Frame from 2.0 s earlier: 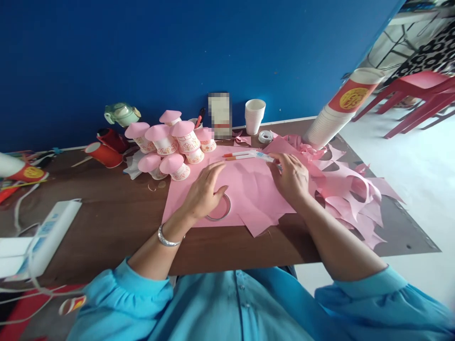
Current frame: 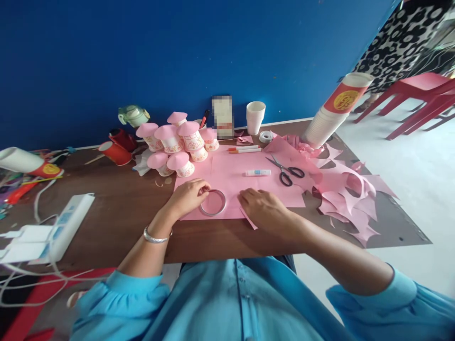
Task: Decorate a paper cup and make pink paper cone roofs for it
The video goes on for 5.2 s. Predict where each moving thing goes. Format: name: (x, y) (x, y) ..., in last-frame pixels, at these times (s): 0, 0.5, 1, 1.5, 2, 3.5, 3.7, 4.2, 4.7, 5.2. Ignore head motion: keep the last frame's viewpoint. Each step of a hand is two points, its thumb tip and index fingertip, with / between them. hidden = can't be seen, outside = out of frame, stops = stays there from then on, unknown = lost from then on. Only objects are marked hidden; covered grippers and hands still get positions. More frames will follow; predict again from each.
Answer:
thin tape ring: (213, 203) (213, 203) (215, 188) (240, 172) (226, 180) (213, 201) stops
white and blue glue stick: (258, 172) (248, 160) (248, 154) stops
left hand: (207, 192)/(210, 191) (211, 183)/(210, 183) (211, 203)/(209, 203) (208, 200)/(208, 208) (210, 194)/(210, 201) (199, 210)/(196, 212) (200, 206)/(202, 201) (219, 214)/(225, 191) (218, 216)/(223, 192) (200, 186)/(203, 186)
right hand: (250, 201)/(243, 200) (255, 160)/(252, 161) (229, 204)/(224, 203) (248, 186)/(242, 186) (233, 197)/(232, 199) (233, 206)/(230, 211) (233, 207)/(232, 214) (234, 199)/(229, 200) (235, 196)/(230, 196) (229, 207)/(228, 208)

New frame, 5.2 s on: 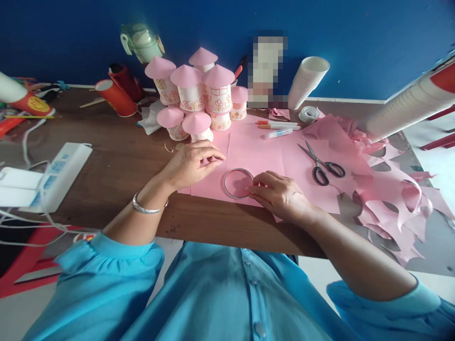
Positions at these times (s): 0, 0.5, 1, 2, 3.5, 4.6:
white marker pen: (280, 127) (280, 127) (280, 127) (280, 127) (280, 127) (323, 126)
orange marker cap: (264, 126) (264, 126) (264, 126) (264, 126) (264, 126) (233, 153)
left hand: (221, 160)/(224, 161) (218, 154)/(222, 155) (217, 154)/(220, 155) (239, 178)/(244, 176) (227, 156)/(232, 145) (229, 157)/(234, 155)
right hand: (251, 192)/(249, 193) (252, 192)/(250, 193) (251, 192)/(250, 193) (284, 173)/(274, 171) (307, 117)/(301, 114) (340, 115)/(326, 126)

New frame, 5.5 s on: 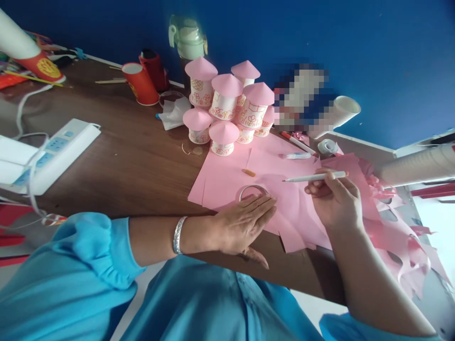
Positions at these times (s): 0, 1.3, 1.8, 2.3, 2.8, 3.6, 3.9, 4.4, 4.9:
white marker pen: (316, 177) (274, 226) (274, 228) (298, 221) (339, 209) (250, 171) (246, 175) (271, 171) (299, 188)
left hand: (268, 268)/(278, 209) (243, 167)/(247, 168) (242, 168)/(245, 169) (260, 215)/(266, 201) (261, 271)/(271, 211) (262, 269)/(271, 210) (260, 268)/(271, 210) (255, 264)/(272, 210) (251, 257)/(278, 211)
right hand: (327, 174)/(319, 173) (266, 215)/(260, 218) (270, 216)/(264, 221) (274, 218)/(269, 219) (345, 202)/(319, 198) (239, 168)/(250, 170) (236, 171)/(247, 173) (263, 164)/(271, 168) (295, 180)/(296, 189)

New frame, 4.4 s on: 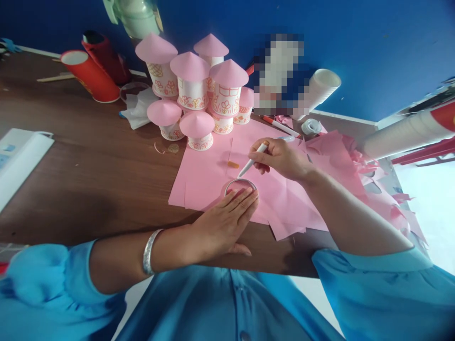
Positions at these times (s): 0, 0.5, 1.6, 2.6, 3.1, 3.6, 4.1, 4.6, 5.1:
white marker pen: (252, 161) (281, 176) (279, 237) (270, 201) (269, 203) (281, 230) (216, 222) (219, 209) (222, 222)
left hand: (248, 257)/(260, 201) (243, 250)/(264, 202) (250, 255)/(265, 201) (250, 232)/(262, 200) (239, 202)/(254, 190) unknown
right hand: (243, 155)/(253, 158) (277, 168)/(280, 177) (278, 242)/(273, 235) (270, 215)/(257, 215) (271, 217)/(256, 214) (276, 255)/(265, 240) (212, 240)/(211, 231) (218, 220)/(215, 214) (224, 237)/(217, 235)

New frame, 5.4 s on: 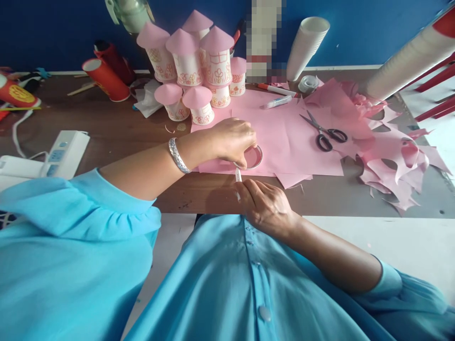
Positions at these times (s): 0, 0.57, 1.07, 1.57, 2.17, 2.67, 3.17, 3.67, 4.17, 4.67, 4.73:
thin tape ring: (247, 156) (248, 156) (248, 156) (248, 156) (248, 151) (246, 141) (202, 140) (168, 135) stops
white marker pen: (238, 180) (250, 185) (262, 185) (344, 117) (296, 99) (295, 96) (301, 94) (303, 94) (299, 93) (281, 113) (277, 115)
orange marker cap: (237, 127) (237, 127) (237, 127) (237, 127) (237, 127) (237, 127) (237, 127) (237, 127) (237, 127) (241, 114) (243, 115)
right hand: (243, 189)/(238, 192) (255, 193)/(249, 193) (270, 192)/(259, 189) (340, 124)/(331, 114) (303, 100)/(297, 106) (304, 100)/(297, 106) (306, 99)/(301, 102) (304, 101)/(302, 101) (308, 100)/(303, 104) (293, 114)/(283, 118) (291, 116)/(281, 121)

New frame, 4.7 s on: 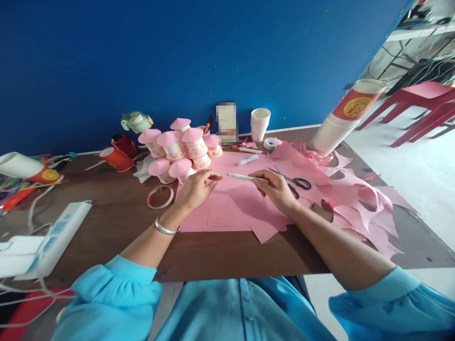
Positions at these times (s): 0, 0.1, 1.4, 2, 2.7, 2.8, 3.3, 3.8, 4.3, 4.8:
white marker pen: (245, 177) (242, 179) (244, 172) (250, 151) (255, 153) stops
orange marker cap: (217, 177) (218, 178) (230, 170) (239, 152) stops
black-handled scissors: (291, 182) (291, 182) (291, 182) (291, 182) (289, 185) (289, 183) (291, 186) (301, 182) (295, 178) (258, 203)
pink paper sheet: (241, 201) (241, 201) (241, 201) (241, 201) (241, 201) (241, 201) (241, 201) (244, 201) (248, 200) (245, 189)
left hand: (219, 180)/(219, 180) (220, 180)/(220, 179) (216, 181)/(219, 170) (212, 182)/(217, 178) (205, 187)/(207, 182) (204, 193)/(205, 189) (211, 227)/(213, 223) (210, 224)/(211, 225) (209, 213)/(210, 216) (207, 192)/(204, 189)
right hand: (253, 179)/(249, 180) (251, 180)/(248, 181) (253, 176)/(246, 173) (263, 153)/(257, 147) (294, 186)/(293, 186) (296, 187)/(293, 185) (300, 187)/(292, 181) (313, 188)/(294, 175) (286, 186)/(284, 175) (268, 197)/(256, 199)

